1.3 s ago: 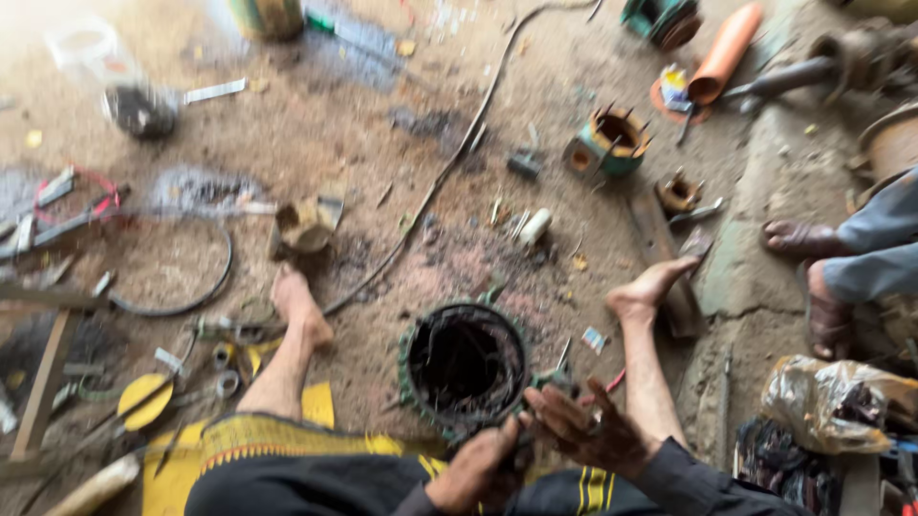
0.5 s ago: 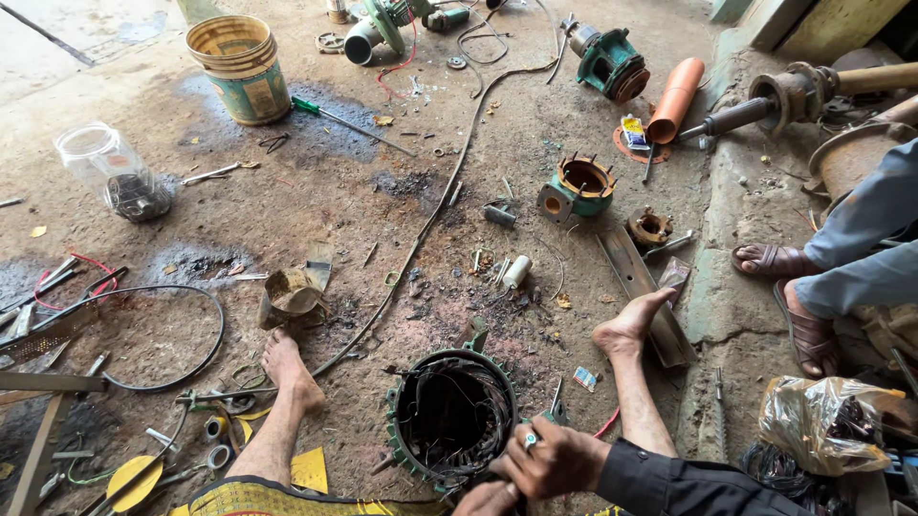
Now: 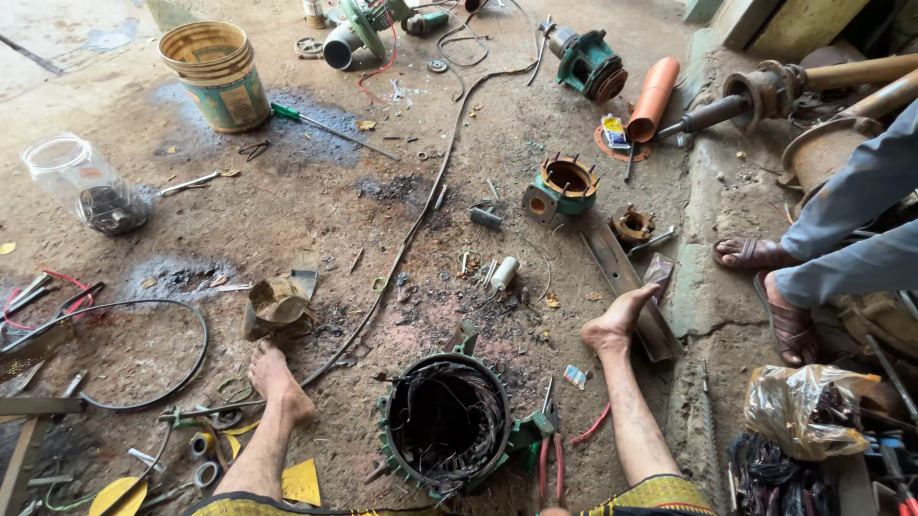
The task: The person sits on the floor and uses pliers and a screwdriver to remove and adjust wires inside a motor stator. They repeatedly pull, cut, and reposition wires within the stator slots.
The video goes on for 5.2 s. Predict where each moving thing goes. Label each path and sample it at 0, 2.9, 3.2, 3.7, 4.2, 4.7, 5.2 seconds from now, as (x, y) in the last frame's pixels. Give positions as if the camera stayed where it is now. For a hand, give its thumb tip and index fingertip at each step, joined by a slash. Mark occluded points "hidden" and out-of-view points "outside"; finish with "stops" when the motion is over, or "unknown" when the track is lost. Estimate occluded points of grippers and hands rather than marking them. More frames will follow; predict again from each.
green-handled screwdriver: (542, 416) (542, 416) (542, 416) (542, 416) (542, 416) (516, 403) (537, 442)
left hand: (502, 485)/(520, 487) (462, 511)/(456, 505) (477, 503)/(470, 495) outside/(457, 505) (441, 508)/(442, 494) (438, 511)/(437, 495) outside/(438, 504)
right hand: (531, 480)/(525, 468) outside outside (642, 489)/(636, 471) (542, 402)/(573, 389) (622, 274)/(628, 271) (617, 281)/(628, 279)

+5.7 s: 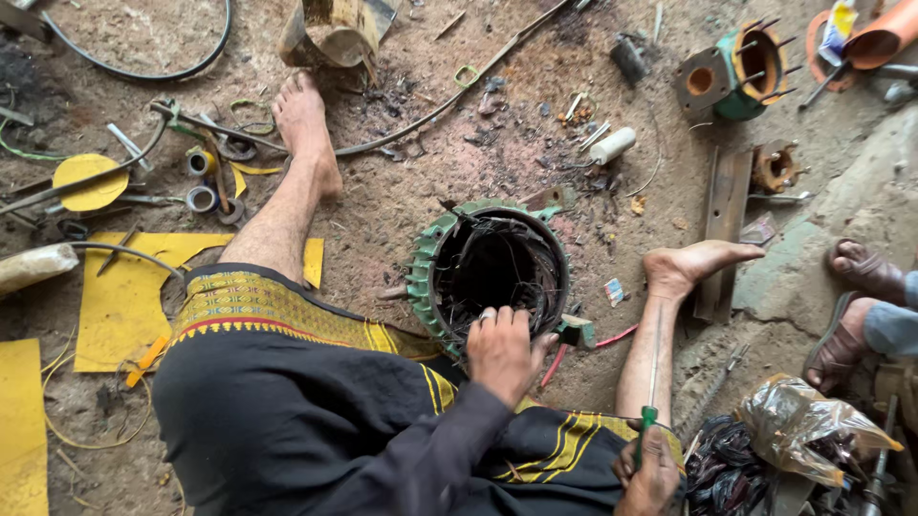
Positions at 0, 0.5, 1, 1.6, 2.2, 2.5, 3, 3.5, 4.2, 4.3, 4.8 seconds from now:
green-handled screwdriver: (651, 401) (628, 440) (614, 415) (612, 420) (598, 419) (597, 411) (580, 435) (586, 417) (615, 395) (609, 383) (601, 394)
left hand: (553, 339)/(525, 325) (519, 317)/(501, 294) (493, 319)/(537, 293) (516, 361)/(512, 334) (510, 392)/(507, 344) (510, 388)/(506, 344) (513, 394)/(509, 352) (525, 374)/(513, 339) (528, 354)/(520, 329) (528, 352)/(519, 327) (530, 350)/(513, 319)
right hand: (654, 434)/(630, 428) (634, 460)/(629, 445) (632, 451)/(633, 430) (630, 448)/(636, 426) (614, 446)/(622, 428) (609, 438)/(620, 416) (585, 458)/(599, 436) (588, 437)/(598, 409) (623, 420)/(622, 389) (621, 407)/(615, 375) (603, 422)/(607, 391)

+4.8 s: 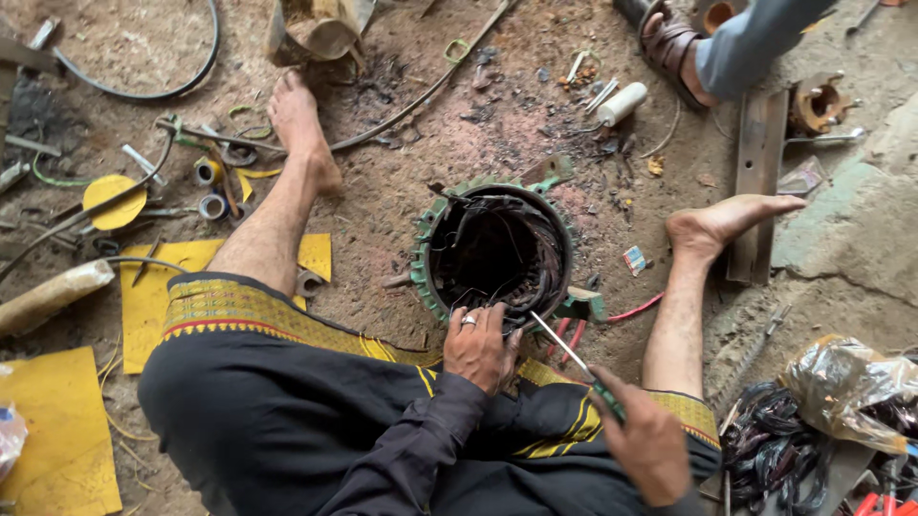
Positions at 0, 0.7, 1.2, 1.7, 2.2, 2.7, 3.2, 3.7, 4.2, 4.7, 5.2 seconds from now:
green-handled screwdriver: (587, 371) (575, 374) (588, 358) (577, 280) (484, 265) (581, 319) (573, 260) (558, 288) (561, 330) (562, 325) (554, 316)
left hand: (519, 332)/(500, 302) (535, 312)/(524, 303) (532, 312)/(525, 304) (531, 305)/(520, 300) (519, 301)/(515, 292) (513, 350)/(519, 314) (514, 353)/(515, 316) (497, 359)/(512, 319) (460, 425)/(474, 390) (527, 370)/(527, 321) (497, 368)/(518, 323)
right hand: (596, 400)/(600, 369) (578, 394)/(588, 374) (596, 370)/(600, 356) (569, 254)/(593, 262) (471, 275)/(508, 278) (608, 332)/(591, 329) (567, 237)/(572, 259) (568, 261)/(570, 263) (576, 356)/(576, 341) (567, 344)/(575, 331) (558, 335)/(566, 342)

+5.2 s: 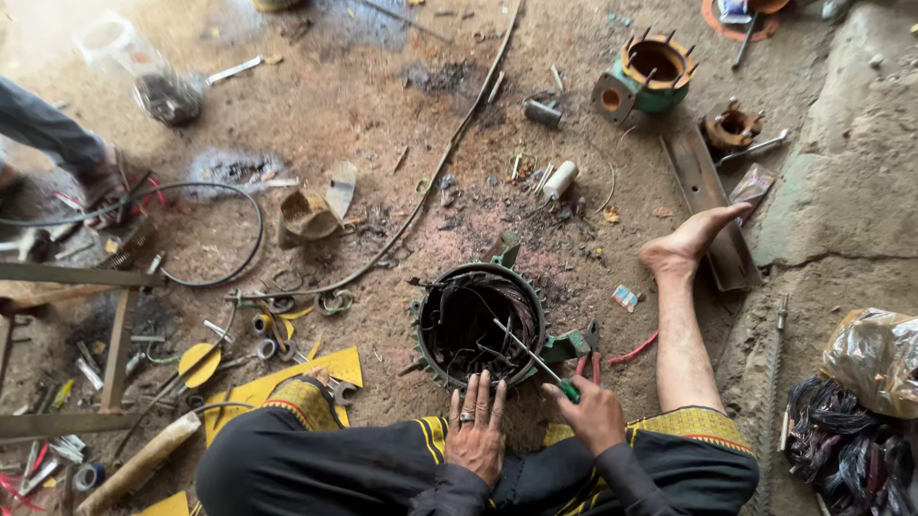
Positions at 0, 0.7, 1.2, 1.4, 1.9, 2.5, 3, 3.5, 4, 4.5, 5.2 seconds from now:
green motor stator: (480, 325) (478, 329) (475, 326) (477, 326) (475, 327) (472, 320) (475, 322) (465, 328) stops
red-handled pliers: (590, 355) (590, 355) (590, 355) (590, 355) (590, 355) (590, 355) (590, 355) (590, 355) (587, 360) (554, 427) (517, 379)
green-handled screwdriver: (551, 373) (557, 372) (561, 363) (560, 362) (547, 359) (648, 365) (585, 362) stops
left hand: (500, 436)/(497, 383) (519, 357)/(497, 347) (511, 346)/(501, 353) (512, 344)/(502, 351) (513, 349)/(505, 353) (519, 351)/(510, 356) (505, 353)/(496, 358) (461, 386)/(455, 351) (441, 360)/(440, 343) (472, 370)/(477, 347) (466, 365)/(476, 347)
right hand: (554, 389)/(571, 395) (733, 227)/(727, 225) (749, 205)/(734, 207) (746, 204)/(731, 207) (739, 201)/(737, 207) (745, 191)/(736, 201) (746, 215)/(731, 211) (750, 214)/(738, 210) (746, 218)/(723, 217) (740, 215)/(715, 215) (526, 390)/(518, 398)

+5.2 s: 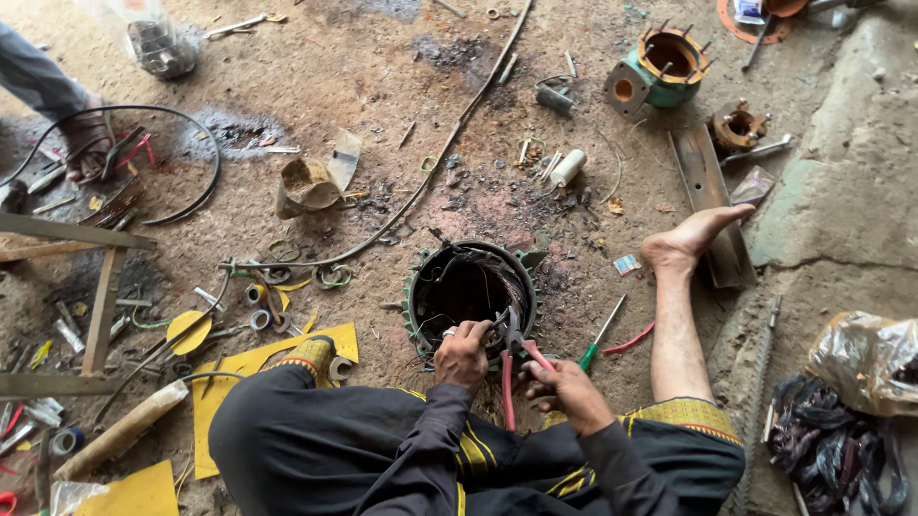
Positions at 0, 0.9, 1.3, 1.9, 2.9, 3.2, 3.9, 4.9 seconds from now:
red-handled pliers: (518, 358) (545, 342) (541, 340) (541, 340) (527, 315) (525, 313) (532, 310) (539, 343)
left hand: (474, 340)/(485, 323) (560, 356)/(564, 363) (557, 362)/(567, 370) (557, 376)/(562, 366) (563, 347)/(566, 318) (566, 345)/(562, 318) (550, 350)/(570, 320) (502, 340)/(494, 328)
right hand: (530, 367)/(521, 375) (565, 339)/(552, 327) (576, 389)/(570, 315) (568, 368)/(577, 325) (741, 205)/(731, 212) (725, 194)/(732, 204) (756, 217)/(738, 215) (579, 385)/(574, 321)

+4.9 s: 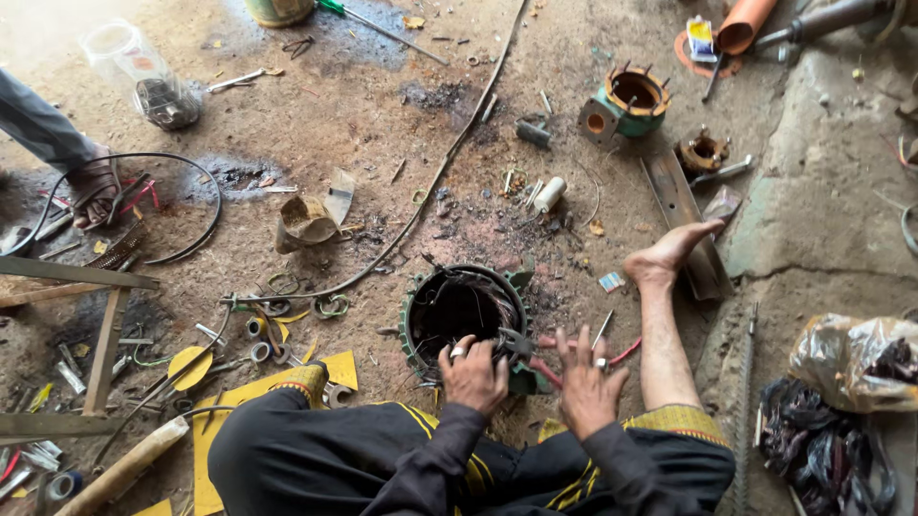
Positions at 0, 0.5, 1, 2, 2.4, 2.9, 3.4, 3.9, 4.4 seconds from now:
red-handled pliers: (531, 354) (527, 333) (534, 336) (522, 334) (532, 346) (531, 336) stops
left hand: (496, 355)/(488, 344) (496, 350)/(491, 343) (491, 332)/(489, 344) (492, 338)/(488, 335) (494, 344)/(491, 339) (497, 344)/(495, 337) (500, 350)/(496, 339) (505, 353)/(500, 343) (508, 361)/(503, 355)
right hand: (574, 396)/(564, 333) (532, 342)/(531, 282) (562, 347)/(555, 300) (573, 362)/(543, 317) (578, 372)/(564, 333) (583, 349)/(565, 316) (557, 348)/(566, 325) (565, 350)/(563, 326) (557, 335)/(557, 309)

